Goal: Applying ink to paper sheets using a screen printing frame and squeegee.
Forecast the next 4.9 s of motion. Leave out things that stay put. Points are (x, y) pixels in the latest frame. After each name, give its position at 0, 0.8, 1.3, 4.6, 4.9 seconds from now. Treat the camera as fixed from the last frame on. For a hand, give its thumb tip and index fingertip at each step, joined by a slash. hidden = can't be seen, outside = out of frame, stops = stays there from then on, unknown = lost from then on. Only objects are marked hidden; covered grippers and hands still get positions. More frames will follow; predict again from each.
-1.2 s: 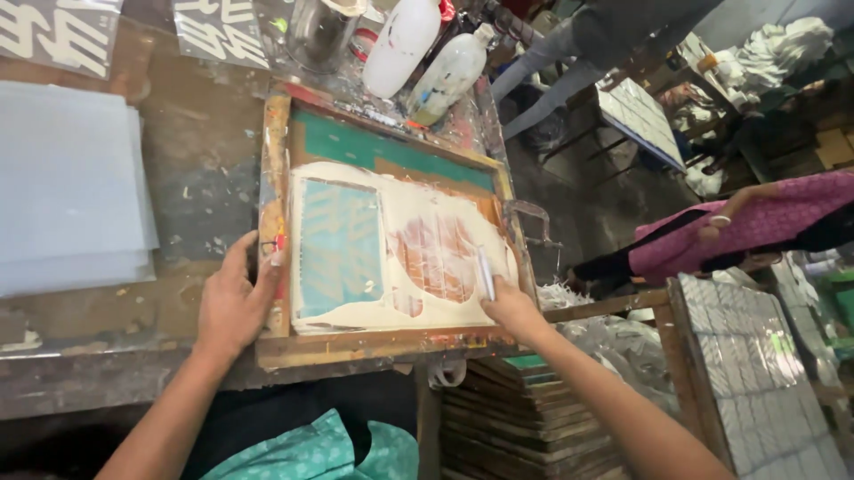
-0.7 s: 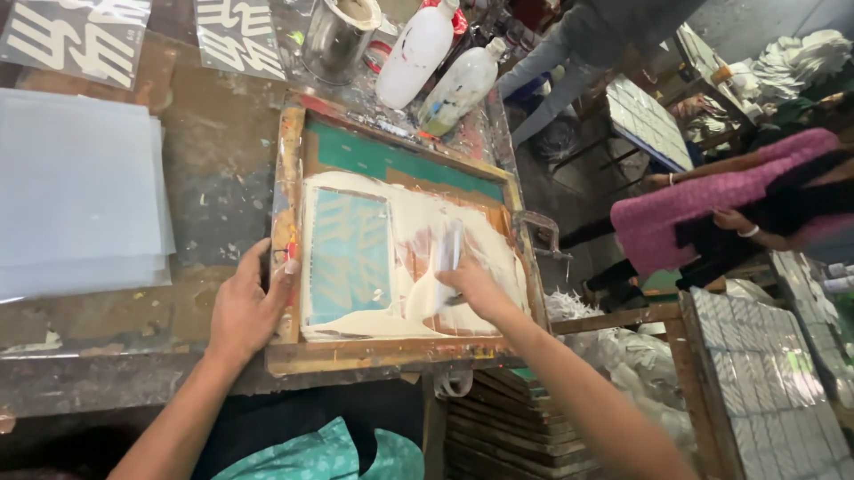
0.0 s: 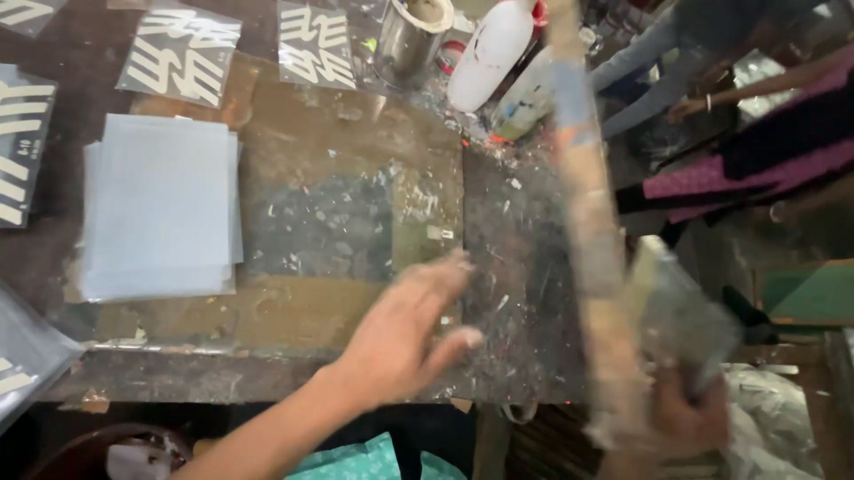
wooden screen printing frame: (594, 227) (488, 257) (485, 262) (655, 235) (555, 232)
small squeegee: (678, 313) (548, 324) (422, 247) (753, 310) (633, 347)
left hand: (465, 333)/(452, 265) (358, 287)/(350, 264) (395, 266)/(384, 236) (462, 365)/(448, 296) (427, 322)/(418, 268)
right hand: (647, 381)/(668, 377) (564, 351)/(565, 322) (454, 287)/(440, 264) (703, 396)/(719, 372) (596, 345)/(610, 323)

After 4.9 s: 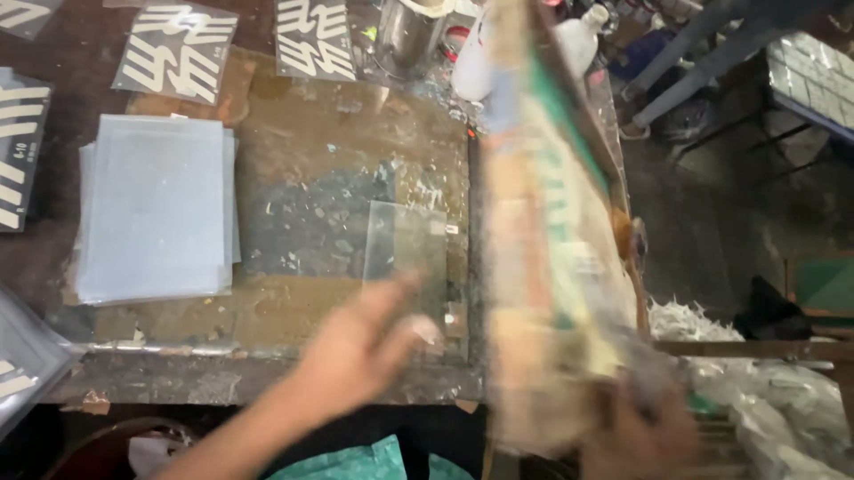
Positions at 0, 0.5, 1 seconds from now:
wooden screen printing frame: (560, 240) (486, 266) (491, 240)
small squeegee: (638, 367) (428, 340) (411, 299)
left hand: (420, 339)/(413, 281) (356, 288)/(337, 267) (387, 347)/(387, 307)
right hand: (599, 363)/(615, 340) (460, 357)/(448, 333) (443, 341)/(422, 313)

